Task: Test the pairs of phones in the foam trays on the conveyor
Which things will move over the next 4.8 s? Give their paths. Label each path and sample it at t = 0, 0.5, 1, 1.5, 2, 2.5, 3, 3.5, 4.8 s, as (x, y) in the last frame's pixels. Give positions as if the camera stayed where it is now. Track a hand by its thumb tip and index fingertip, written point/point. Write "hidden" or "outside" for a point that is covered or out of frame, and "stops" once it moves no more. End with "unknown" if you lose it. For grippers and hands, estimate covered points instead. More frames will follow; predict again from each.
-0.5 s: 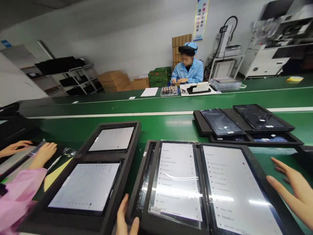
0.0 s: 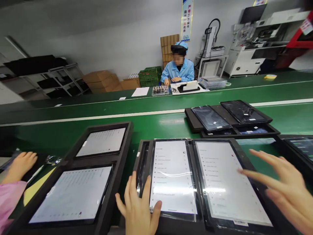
left hand: (155, 197)/(149, 178) (158, 216)/(152, 180) (158, 216)/(151, 176) (157, 214)/(147, 175) (154, 189)/(148, 165) (174, 163)/(179, 141) (182, 160)/(185, 140) (173, 139)/(173, 142) (191, 123)/(183, 132)
right hand: (261, 186)/(242, 171) (252, 167)/(239, 151) (250, 181)/(228, 164) (234, 178)/(213, 168) (263, 168)/(232, 152) (221, 139)/(209, 137) (215, 139)/(207, 137) (224, 134)/(212, 139) (212, 119)/(210, 124)

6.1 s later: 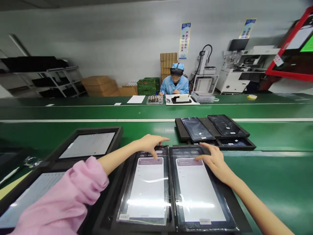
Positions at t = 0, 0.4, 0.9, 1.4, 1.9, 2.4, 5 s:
left hand: (158, 159)/(167, 141) (163, 173)/(170, 145) (161, 175)/(171, 145) (165, 171)/(170, 154) (162, 173)/(169, 162) (163, 171)/(169, 157) unknown
right hand: (204, 159)/(196, 161) (217, 173)/(209, 166) (219, 175)/(204, 174) (212, 169)/(210, 164) (211, 169)/(210, 162) (211, 168)/(209, 159) unknown

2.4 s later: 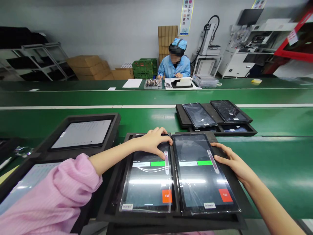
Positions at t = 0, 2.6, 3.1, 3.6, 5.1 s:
black foam tray with two tablets: (175, 175) hidden (308, 171) (282, 151) (282, 151)

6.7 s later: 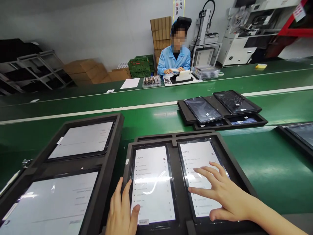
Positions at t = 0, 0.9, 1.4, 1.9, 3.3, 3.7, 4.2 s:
left hand: (135, 202)/(129, 181) (129, 217)/(131, 188) (136, 208)/(130, 184) (142, 201)/(134, 183) (164, 158)/(167, 160) (154, 156)/(160, 153) (176, 183)/(172, 189)
right hand: (209, 224)/(190, 190) (216, 210)/(198, 186) (215, 184)/(208, 175) (207, 189)/(197, 170) (208, 152)/(205, 151) (213, 146)/(205, 146) (214, 142)/(209, 143)

